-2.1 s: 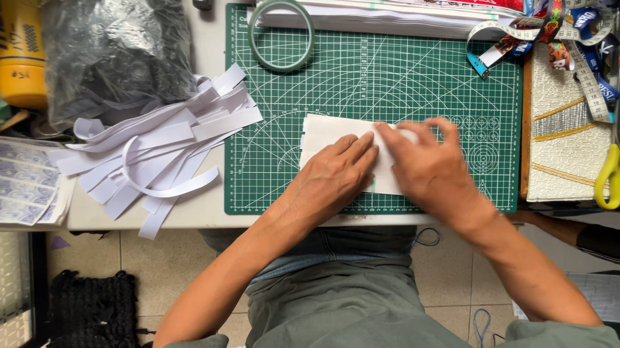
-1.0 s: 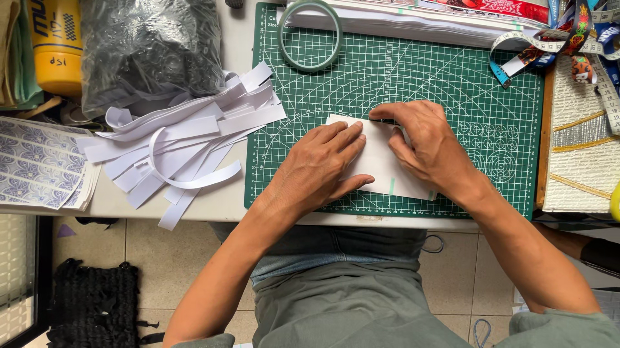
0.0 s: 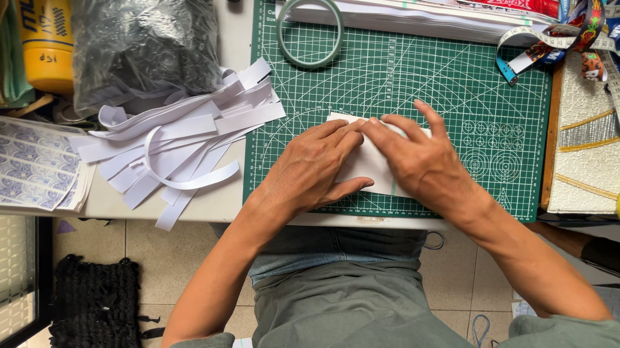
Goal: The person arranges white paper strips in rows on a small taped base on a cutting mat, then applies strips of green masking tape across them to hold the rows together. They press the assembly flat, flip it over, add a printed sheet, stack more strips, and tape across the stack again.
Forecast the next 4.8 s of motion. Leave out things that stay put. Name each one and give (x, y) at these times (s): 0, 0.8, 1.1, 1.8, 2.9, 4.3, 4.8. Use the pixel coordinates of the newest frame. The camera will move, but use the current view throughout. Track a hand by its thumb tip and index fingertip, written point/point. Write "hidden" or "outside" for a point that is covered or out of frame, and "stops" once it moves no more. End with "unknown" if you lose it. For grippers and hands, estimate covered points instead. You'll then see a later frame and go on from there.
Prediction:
left hand: (368, 180)/(356, 130) (357, 183)/(336, 133) (348, 191)/(330, 128) (356, 195)/(336, 129) (357, 196)/(338, 134) (330, 192)/(330, 159) (335, 223)/(333, 178)
right hand: (383, 145)/(366, 120) (389, 141)/(372, 124) (364, 127)/(345, 106) (365, 128)/(345, 111) (365, 132)/(339, 108) (375, 212)/(370, 180) (354, 211)/(347, 193)

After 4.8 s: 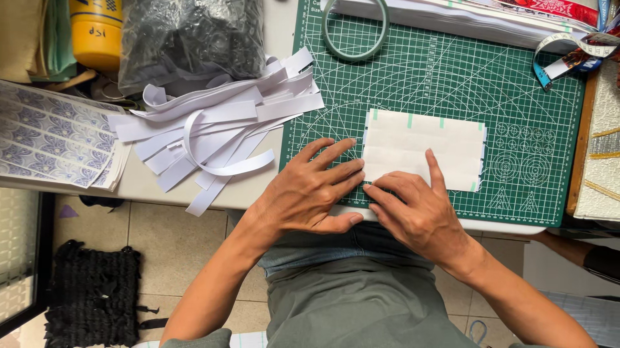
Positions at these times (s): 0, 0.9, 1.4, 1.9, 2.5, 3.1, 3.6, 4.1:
left hand: (358, 218)/(357, 173) (370, 220)/(363, 171) (369, 222)/(361, 172) (359, 224)/(359, 169) (346, 231)/(335, 172) (327, 214)/(327, 163) (332, 166)/(335, 144) (363, 180)/(372, 159)
right hand: (374, 208)/(369, 189) (378, 183)/(380, 177) (374, 181)/(381, 175) (371, 165)/(374, 161) (419, 191)/(422, 180) (432, 188)/(433, 170) (444, 173)/(454, 154) (386, 196)/(388, 181)

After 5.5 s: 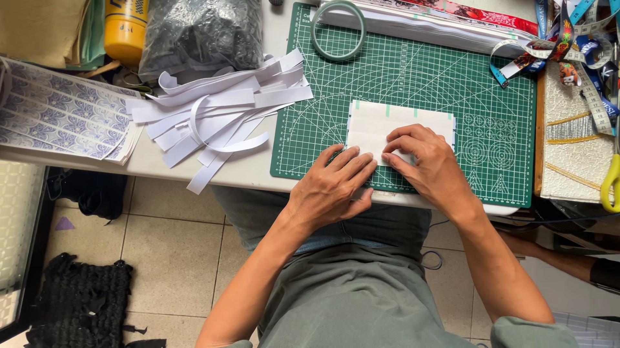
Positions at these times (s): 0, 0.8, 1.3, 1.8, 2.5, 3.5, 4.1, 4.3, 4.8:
white sheet of strips with green tape: (400, 135) (400, 135) (400, 135) (400, 135) (400, 135) (392, 170) (418, 188) (405, 155) (392, 163)
left hand: (370, 191)/(371, 160) (375, 202)/(375, 167) (376, 205)/(375, 166) (378, 198)/(375, 160) (365, 195)/(356, 156) (351, 205)/(352, 170) (348, 148)/(340, 99) (340, 92)/(335, 77) (317, 109)/(325, 89)
right hand: (386, 157)/(389, 153) (382, 158)/(387, 152) (398, 173)/(386, 154) (398, 170)/(381, 152) (468, 163)/(484, 146) (408, 210)/(407, 189) (457, 165)/(476, 125) (437, 118)/(445, 86) (419, 153)/(429, 116)

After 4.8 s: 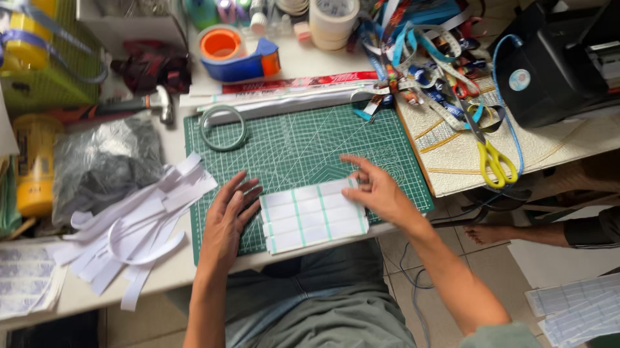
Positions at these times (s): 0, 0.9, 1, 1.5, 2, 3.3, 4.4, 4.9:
white sheet of strips with green tape: (314, 215) (392, 183) (420, 163) (431, 166) (436, 162) hidden hidden (430, 161)
blue patterned printed sheet: (24, 280) (24, 280) (24, 280) (24, 280) (24, 280) (24, 280) (5, 288) (276, 198)
left hand: (240, 191)/(245, 171) (233, 199)/(241, 185) (233, 198)/(240, 186) (234, 199)/(240, 185) (236, 201)/(242, 187) (295, 218)/(290, 203) outside (310, 224)/(305, 204)
right hand: (345, 194)/(341, 160) (431, 187)/(436, 172) (460, 178)/(467, 164) (460, 187)/(469, 170) (462, 179)/(468, 172) (368, 208)/(367, 201) (347, 206)/(350, 201) (355, 212)/(355, 201)

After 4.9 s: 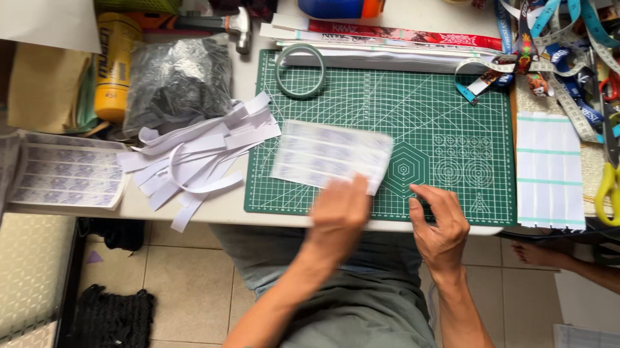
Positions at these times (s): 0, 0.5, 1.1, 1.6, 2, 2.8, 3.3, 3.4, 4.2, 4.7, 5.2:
blue patterned printed sheet: (331, 158) (358, 163) (361, 177) (368, 175) (368, 169) (358, 170) (358, 170) (358, 170) (358, 170) (358, 170) (360, 178)
white strip: hidden hidden hidden hidden hidden (148, 127) (343, 231) (380, 250) (362, 163) stops
left hand: (359, 194)/(360, 172) (341, 194)/(326, 155) (327, 191)/(324, 155) (331, 191)/(325, 146) (327, 180)/(320, 147) (127, 116)/(140, 105) (377, 262)/(375, 255) (381, 257)/(377, 252) (314, 156)/(315, 153) (317, 156)/(311, 145) (339, 202)/(332, 172)
right hand: (410, 196)/(415, 185) (391, 202)/(396, 176) (399, 199)/(400, 172) (404, 198)/(405, 171) (405, 193)/(409, 166) (425, 171)/(432, 159) (386, 257)/(385, 239) (389, 258)/(387, 244) (408, 166)/(408, 160) (414, 171)/(412, 162) (399, 195)/(401, 174)

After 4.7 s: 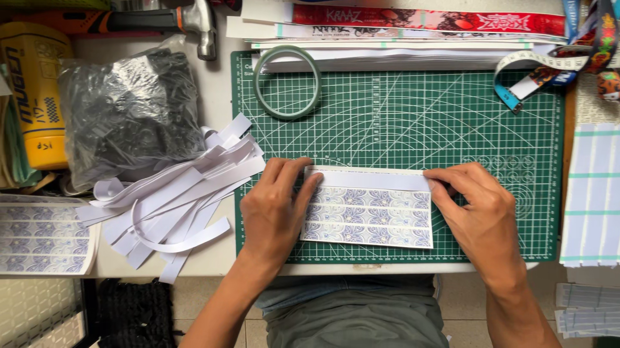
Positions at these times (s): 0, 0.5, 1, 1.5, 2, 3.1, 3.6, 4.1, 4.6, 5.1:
blue patterned printed sheet: (366, 208) (368, 208) (372, 216) stops
white strip: (369, 181) (370, 181) (371, 191) stops
left hand: (316, 175)/(308, 163) (345, 222)/(335, 189) (356, 241)/(338, 208) (356, 248)/(334, 205) (344, 241)/(330, 203) stops
right hand: (431, 184)/(429, 172) (412, 209)/(415, 186) (408, 216)/(407, 189) (407, 230)/(414, 198) (399, 235)/(409, 201) stops

